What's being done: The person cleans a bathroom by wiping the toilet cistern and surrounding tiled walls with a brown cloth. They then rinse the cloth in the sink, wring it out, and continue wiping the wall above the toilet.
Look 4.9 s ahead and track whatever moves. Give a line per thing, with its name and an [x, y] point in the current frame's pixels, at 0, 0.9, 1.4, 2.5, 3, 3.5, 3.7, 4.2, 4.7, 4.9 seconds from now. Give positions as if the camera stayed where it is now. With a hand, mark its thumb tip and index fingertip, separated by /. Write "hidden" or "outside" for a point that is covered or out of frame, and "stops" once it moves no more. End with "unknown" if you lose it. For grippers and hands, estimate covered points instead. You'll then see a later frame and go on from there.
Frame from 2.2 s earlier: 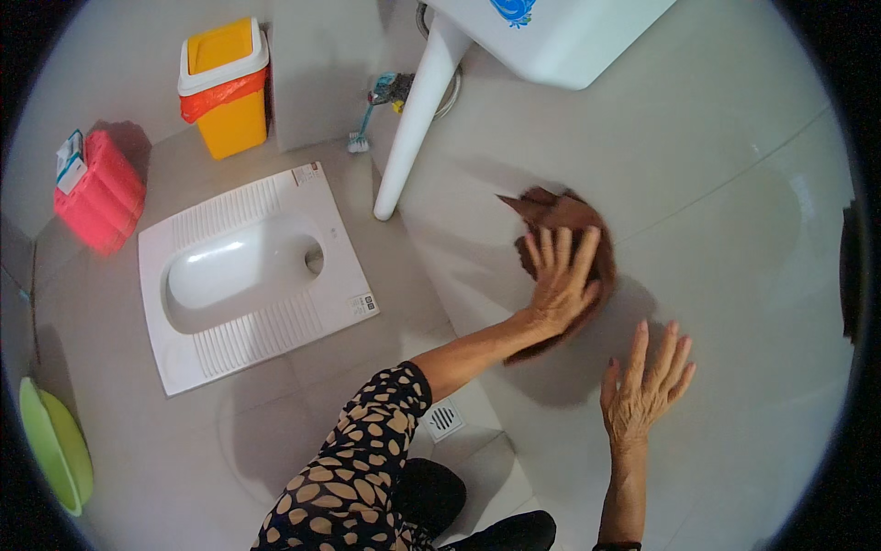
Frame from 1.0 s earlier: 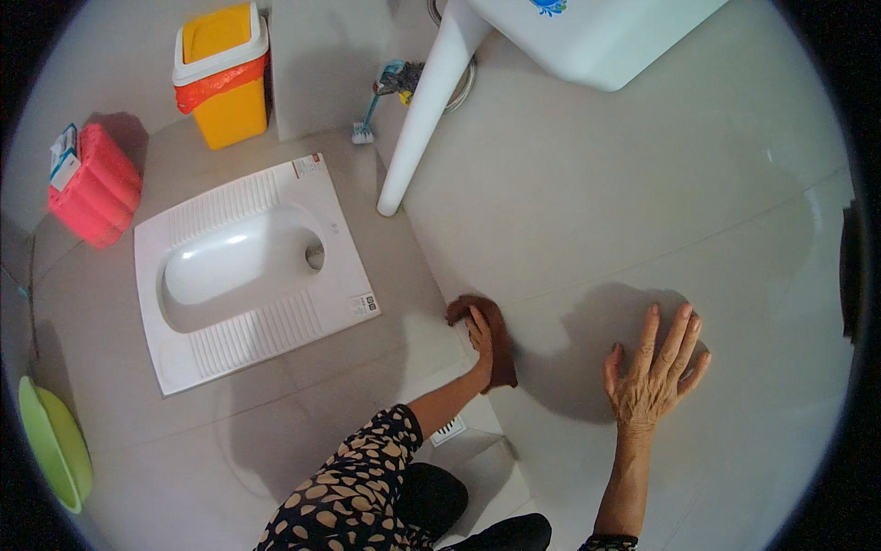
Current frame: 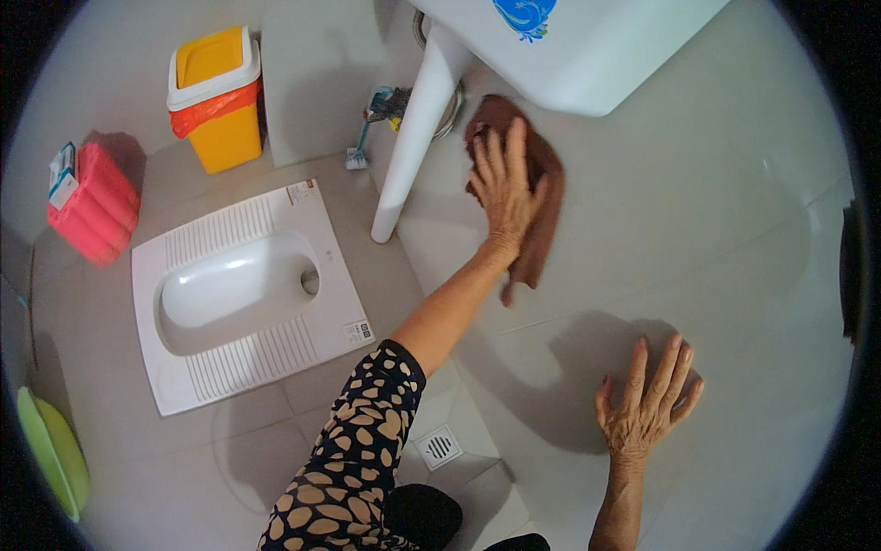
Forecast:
brown cloth: [526, 179] [534, 206] [689, 363] hidden hidden hidden hidden [751, 222] [742, 44] [653, 102]
left hand: [544, 182]/[514, 124] [550, 194]/[512, 156] [685, 403]/[722, 370] [687, 407]/[715, 330] [657, 423]/[654, 351] [599, 430]/[597, 398] [589, 404]/[587, 368] [589, 405]/[574, 342] [591, 414]/[585, 347] [569, 397]/[552, 358]
right hand: [625, 378]/[645, 340] [613, 379]/[627, 339] [666, 463]/[714, 452] unknown

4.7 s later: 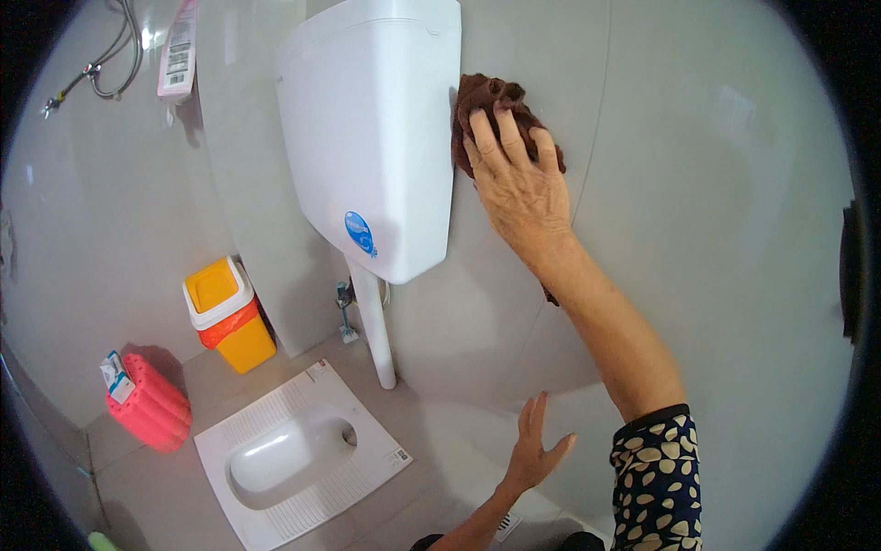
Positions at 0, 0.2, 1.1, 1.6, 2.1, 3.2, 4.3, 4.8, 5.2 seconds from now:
brown cloth: [498, 127] [476, 220] [423, 71] [427, 228] [382, 78] [439, 154] [447, 162] [418, 303] [438, 258]
left hand: [575, 438]/[544, 395] [549, 435]/[531, 415] [507, 448]/[504, 423] [494, 430]/[489, 416] [483, 423]/[479, 415] [445, 402]/[427, 388] [385, 212]/[356, 173] [414, 210]/[353, 165] [409, 207]/[352, 162]
right hand: [487, 179]/[476, 142] [487, 265]/[476, 240] [383, 85]/[429, 35] [386, 245]/[434, 206] [365, 110]/[344, 84] [398, 180]/[445, 122] [425, 198]/[445, 146] [413, 301]/[438, 271] [418, 278]/[439, 240]

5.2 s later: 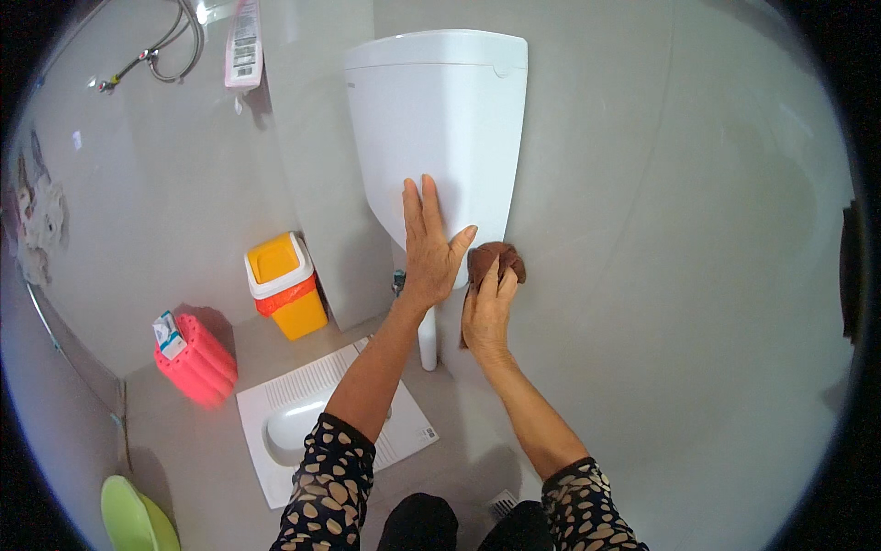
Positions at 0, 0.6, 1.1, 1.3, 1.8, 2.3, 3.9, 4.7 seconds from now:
brown cloth: [493, 271] [461, 311] [417, 147] [391, 138] [445, 86] [378, 115] [397, 145] [391, 140]
left hand: [472, 227]/[424, 180] [425, 284]/[418, 272] [449, 168]/[410, 137] [416, 157]/[390, 128] [472, 122]/[462, 69] [404, 132]/[376, 102] [418, 176]/[394, 139] [420, 168]/[401, 136]
right hand: [473, 287]/[496, 256] [565, 308]/[576, 263] [579, 313]/[578, 278] [572, 313]/[571, 284] [458, 276]/[482, 211] [455, 247]/[496, 204] [462, 263]/[524, 225] [460, 250]/[513, 208]

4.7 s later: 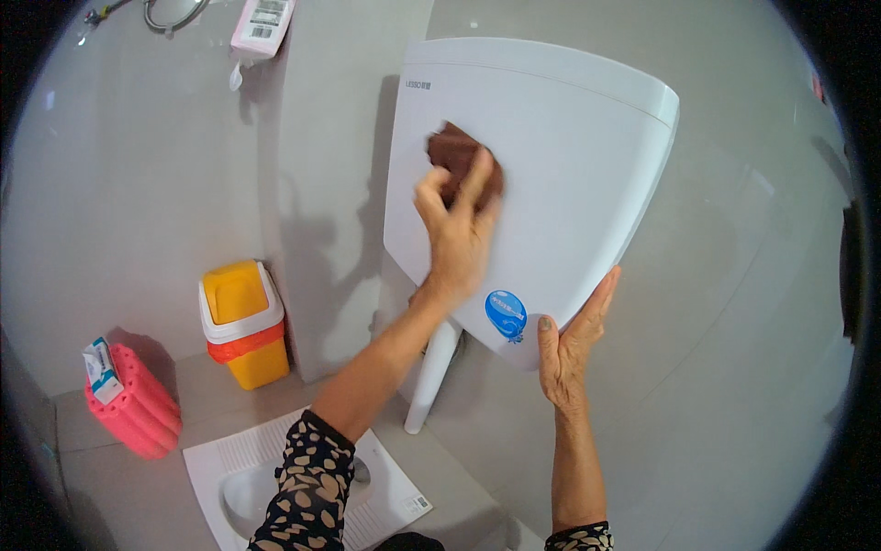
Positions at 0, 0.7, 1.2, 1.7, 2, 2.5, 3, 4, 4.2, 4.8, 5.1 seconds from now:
brown cloth: [465, 165] [500, 141] [573, 177] [586, 249] [525, 111] [512, 219] [403, 200] [467, 237] [418, 258] [405, 229] [398, 247]
left hand: [496, 209]/[483, 163] [538, 175]/[513, 123] [597, 232]/[598, 175] [591, 297]/[617, 256] [575, 164]/[555, 99] [534, 268]/[534, 212] [418, 173]/[392, 149] [487, 262]/[463, 209] [430, 239]/[395, 214] [422, 214]/[393, 184] [392, 208]/[376, 197]

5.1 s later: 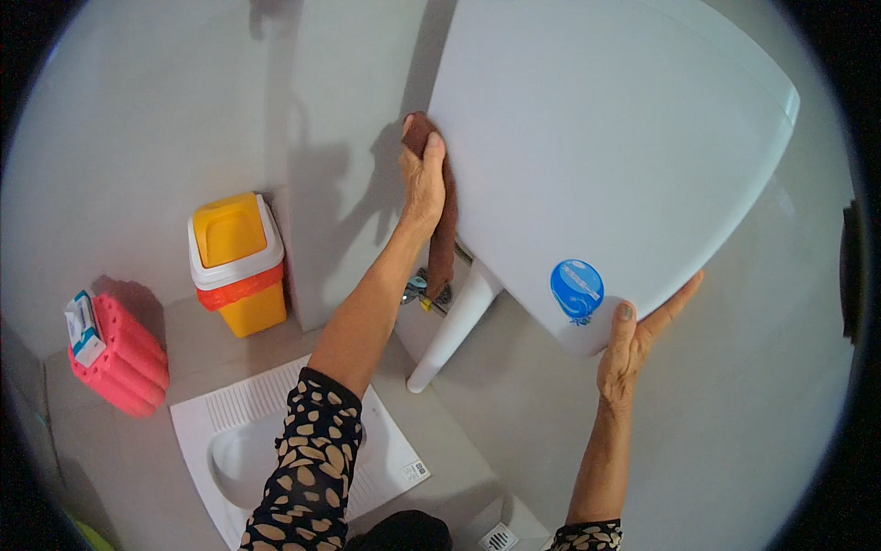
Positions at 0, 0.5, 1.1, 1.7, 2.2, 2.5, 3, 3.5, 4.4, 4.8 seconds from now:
brown cloth: [435, 186] [550, 252] [574, 322] [608, 388] [719, 246] [626, 325] [731, 235] [565, 333] [480, 401] [468, 377]
left hand: [436, 137]/[413, 123] [582, 299]/[557, 236] [560, 355]/[597, 344] [580, 430]/[573, 342] [557, 318]/[528, 296] [556, 313]/[542, 296] [557, 313]/[548, 308] [553, 317]/[563, 309] [467, 388]/[472, 387] [444, 372]/[434, 364]
right hand: [623, 302]/[695, 269] [626, 310]/[688, 259] [580, 379]/[616, 324] [629, 396]/[631, 373] [699, 250]/[732, 236] [601, 332]/[639, 317] [694, 243]/[745, 235] [542, 344]/[561, 339] [495, 393]/[500, 367] [499, 387]/[499, 360]

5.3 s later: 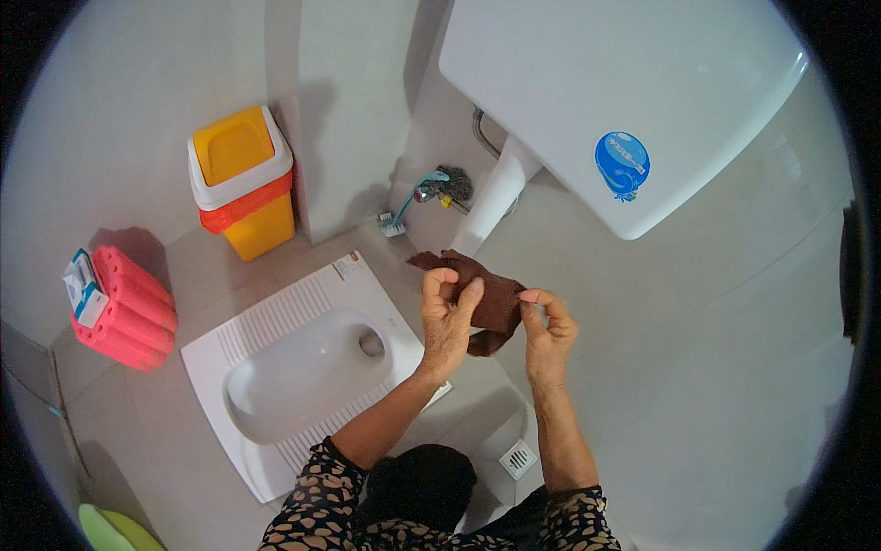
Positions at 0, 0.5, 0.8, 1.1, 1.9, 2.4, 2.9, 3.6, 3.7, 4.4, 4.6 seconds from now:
brown cloth: [482, 296] [486, 284] [449, 262] [492, 164] [465, 212] [511, 164] [470, 225] [499, 190] [480, 205] [439, 272] [433, 279]
left hand: [471, 280]/[458, 274] [455, 296]/[477, 293] [451, 249]/[452, 236] [527, 180]/[516, 168] [512, 220]/[481, 201] [542, 179]/[525, 159] [503, 234]/[490, 220] [520, 210]/[500, 174] [503, 223]/[483, 185] [463, 284]/[448, 260] [456, 291]/[441, 267]
right hand: [527, 305]/[525, 292] [473, 314]/[464, 302] [571, 325]/[565, 303] [694, 327]/[693, 308] [688, 328]/[700, 311] [675, 324]/[683, 307] [667, 324]/[678, 307] stops

